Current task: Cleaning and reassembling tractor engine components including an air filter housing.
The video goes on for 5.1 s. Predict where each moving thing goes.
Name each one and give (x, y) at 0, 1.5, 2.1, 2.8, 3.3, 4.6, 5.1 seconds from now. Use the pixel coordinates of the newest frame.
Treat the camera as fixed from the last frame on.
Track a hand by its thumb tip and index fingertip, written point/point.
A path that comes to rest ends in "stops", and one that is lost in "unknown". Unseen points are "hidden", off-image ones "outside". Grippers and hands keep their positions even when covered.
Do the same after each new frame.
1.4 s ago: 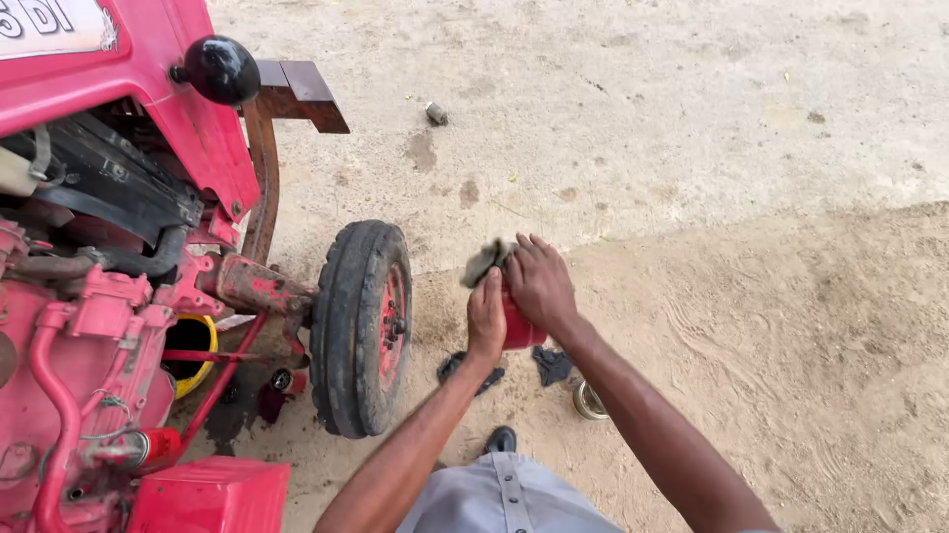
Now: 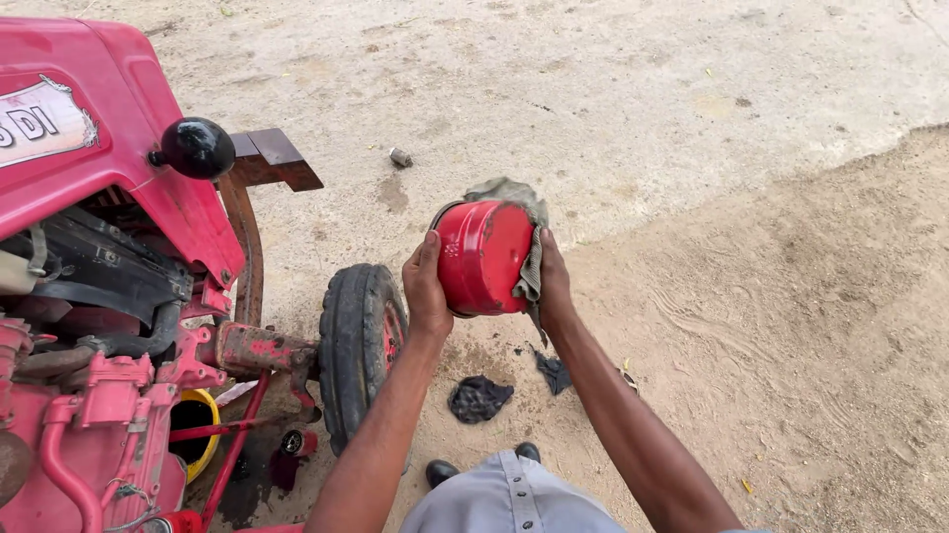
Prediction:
red metal air filter bowl: (482, 258) (503, 269) (478, 231) (491, 299) (454, 237) (503, 257) (474, 280)
grey-green cloth rag: (523, 222) (551, 246) (532, 277) (461, 237) (542, 297) (502, 280) (495, 305)
left hand: (431, 238)/(454, 240) (463, 242)/(485, 251) (505, 277)/(500, 274) (450, 240)/(476, 260) (378, 220)/(406, 216) (448, 274)/(434, 274) (446, 274)/(441, 268)
right hand: (544, 232)/(524, 226) (530, 209)/(515, 227) (538, 239)/(517, 236) (467, 246)/(472, 261) (555, 292)/(540, 289) (508, 274)/(502, 267) (508, 267)/(505, 254)

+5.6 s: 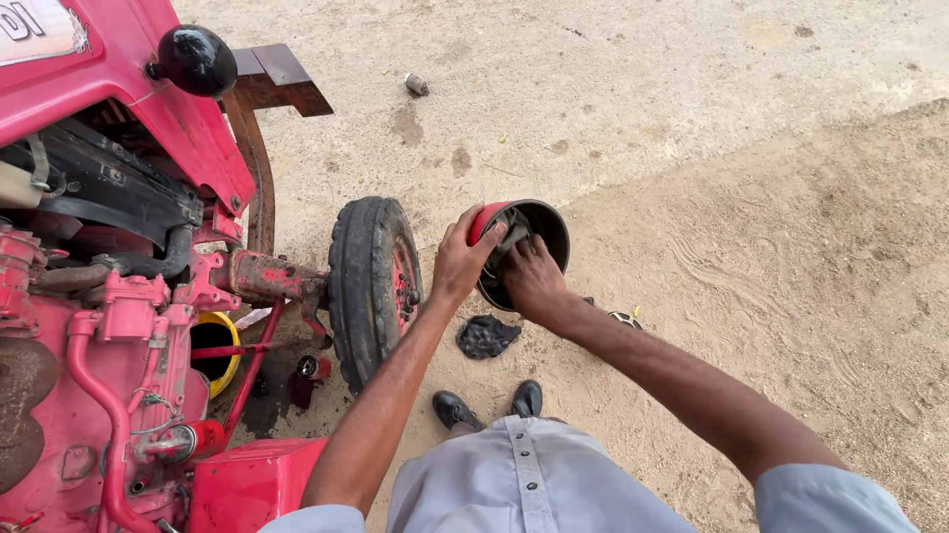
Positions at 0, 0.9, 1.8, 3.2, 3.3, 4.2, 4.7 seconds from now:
red metal air filter bowl: (522, 252) (536, 264) (514, 254) (522, 238) (518, 250) (502, 247) (521, 259)
grey-green cloth rag: (509, 237) (515, 293) (493, 271) (520, 228) (509, 238) (518, 246) (523, 233)
left hand: (500, 228)/(477, 209) (522, 225)/(511, 210) (495, 208)/(502, 198) (482, 207)/(485, 196) (486, 208)/(492, 199) (468, 210)/(475, 212) (485, 217)/(493, 217)
right hand: (505, 281)/(487, 247) (504, 278)/(488, 275) (487, 261)/(470, 252) (503, 249)/(495, 208) (481, 266)/(463, 254) (512, 238)/(530, 228) (499, 259)/(484, 216)

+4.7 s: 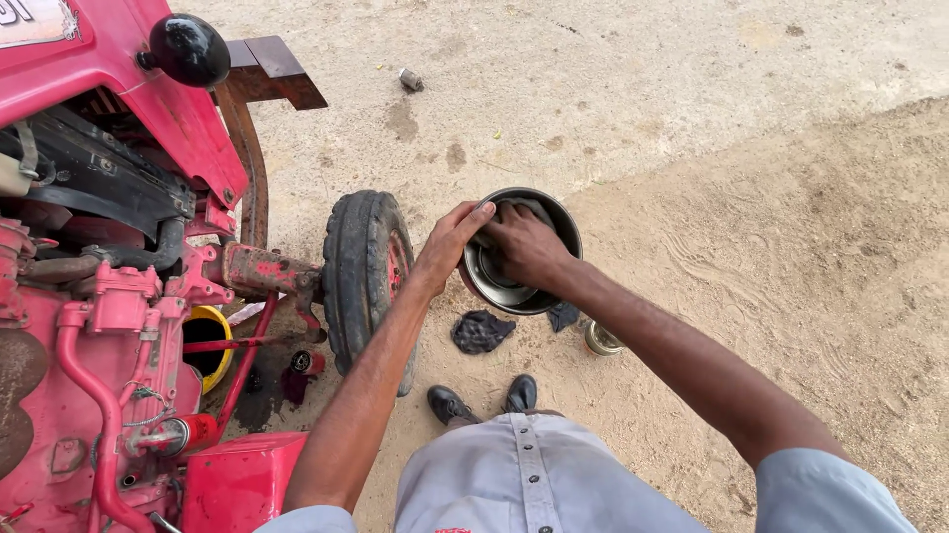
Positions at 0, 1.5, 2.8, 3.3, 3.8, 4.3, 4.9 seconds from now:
red metal air filter bowl: (520, 250) (506, 160) (522, 142) (505, 142) (446, 143) (435, 171) (491, 185)
grey-green cloth rag: (522, 225) hidden hidden hidden (512, 249) (552, 254) (502, 204)
left hand: (485, 208)/(493, 209) (510, 190)/(447, 137) (537, 176)/(473, 121) (509, 167)/(458, 114) (429, 139)/(373, 99) (399, 152)/(367, 134) (456, 177)/(433, 167)
right hand: (498, 252)/(483, 208) (521, 164)/(505, 156) (513, 143)/(496, 140) (511, 141)/(491, 137) (525, 218)/(497, 226) (566, 212)/(546, 223) (487, 233)/(482, 235)

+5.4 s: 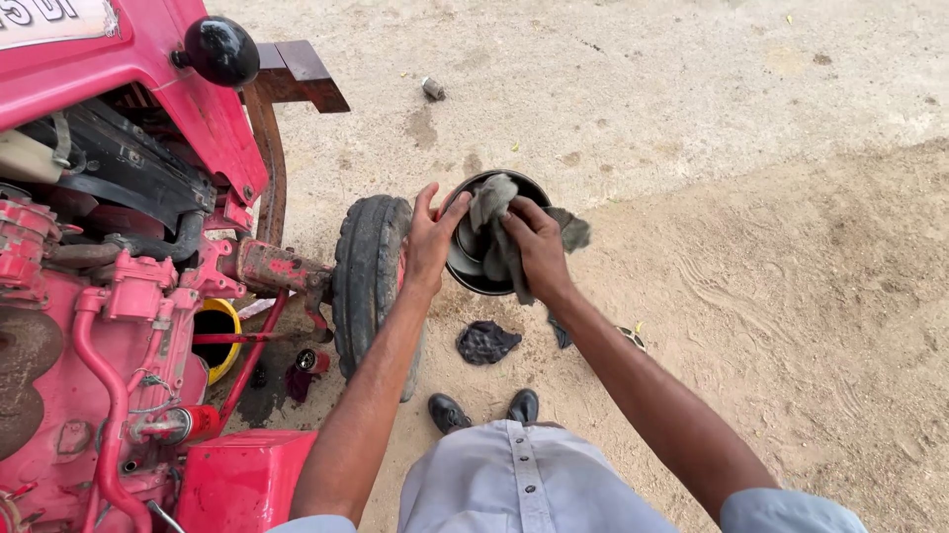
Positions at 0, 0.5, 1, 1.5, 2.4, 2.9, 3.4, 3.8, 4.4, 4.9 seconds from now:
red metal air filter bowl: (495, 232) (514, 251) (511, 219) (445, 196) (487, 252) (504, 263) (443, 203) (391, 290) (199, 350) (152, 390)
grey-green cloth rag: (501, 231) (530, 227) (548, 256) (556, 253) (519, 206) (513, 215) (486, 216) (391, 215) (337, 374) (270, 350)
left hand: (465, 200)/(438, 184) (504, 206)/(470, 174) (523, 220)/(472, 162) (407, 177)/(390, 163) (482, 219)/(458, 207) (471, 235)/(467, 214) (415, 218)/(360, 194) (361, 263)/(321, 239) (173, 371)/(88, 377) (187, 408)/(70, 424)
right hand: (494, 230)/(490, 212) (485, 251)/(461, 238) (487, 226)/(515, 195) (571, 220)/(547, 211) (525, 207)/(525, 214) (509, 204)/(498, 199) (487, 207)/(479, 193) (410, 230)/(395, 232) (314, 357)/(311, 364) (228, 365)/(207, 371)

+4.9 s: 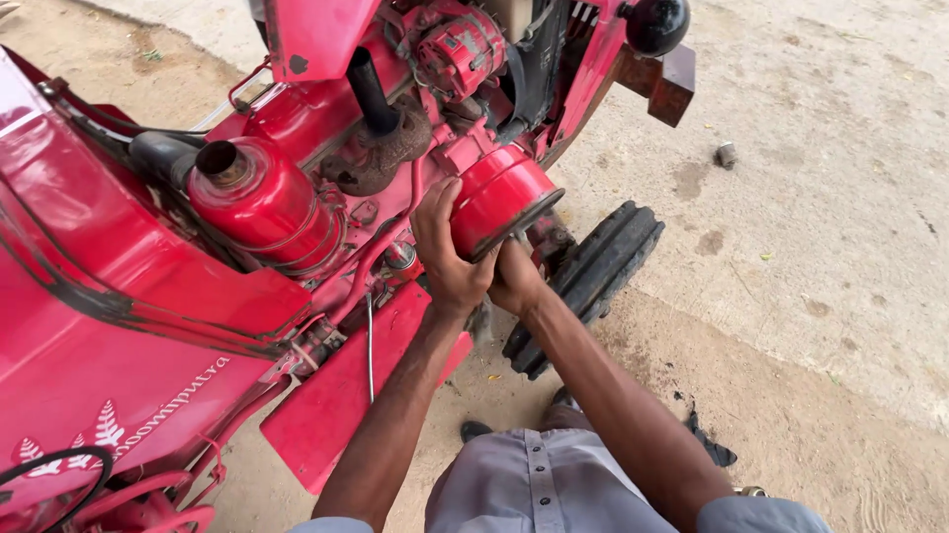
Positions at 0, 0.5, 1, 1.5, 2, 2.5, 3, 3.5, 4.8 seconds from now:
red metal air filter bowl: (501, 201) (407, 167) (463, 200) (424, 235) (358, 231) (281, 314) (212, 325) (219, 329) (241, 358)
grey-green cloth rag: (517, 240) (519, 219) (431, 153) (387, 192) (427, 255) (329, 235) (268, 339) (374, 317) (298, 274)
left hand: (500, 231)/(453, 182) (351, 179)/(340, 166) (433, 224)/(440, 222) (401, 248)/(401, 236) (323, 256)/(303, 269) (314, 354)/(314, 343) (289, 367)/(301, 350) (315, 353)/(292, 349) (181, 374)/(229, 348)
right hand: (489, 226)/(466, 219) (524, 207)/(509, 209) (438, 156)/(422, 151) (410, 197)/(421, 196) (392, 195)/(353, 214) (320, 254)/(319, 256) (327, 364)/(304, 357) (314, 298)/(300, 308) (297, 294)/(302, 311)

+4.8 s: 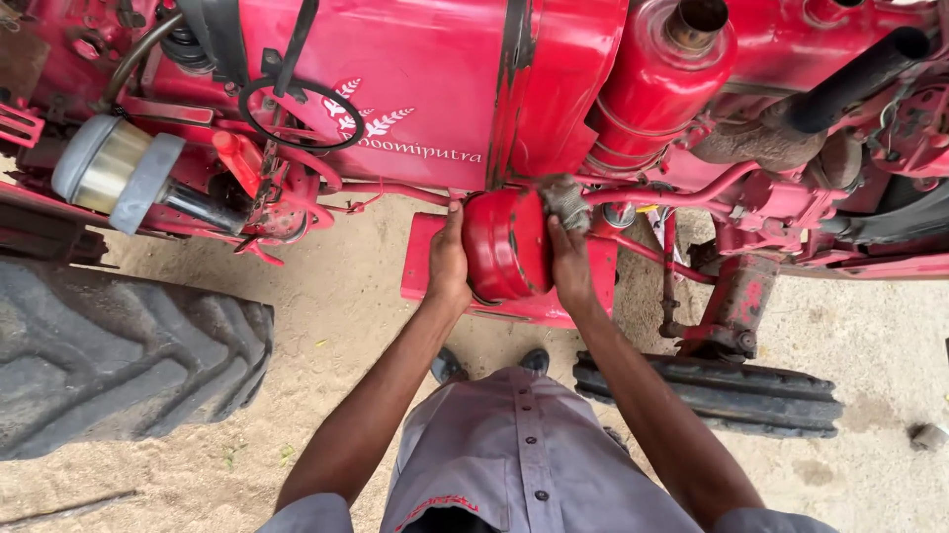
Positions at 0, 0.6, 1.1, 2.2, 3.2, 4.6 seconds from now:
red metal air filter bowl: (507, 246) (484, 236) (523, 268) (472, 259) (442, 266) (442, 266)
grey-green cloth rag: (565, 204) (527, 256) hidden (606, 298) (666, 341) (488, 267)
left hand: (450, 202)/(481, 209) (449, 209)/(454, 246) (477, 211)/(501, 222) (497, 300)/(486, 293) (634, 298)/(642, 302) outside
right hand: (554, 221)/(533, 226) (528, 269)/(520, 276) (540, 221)/(517, 220) (634, 268)/(606, 272) (716, 369)/(701, 353) (460, 217)/(467, 228)

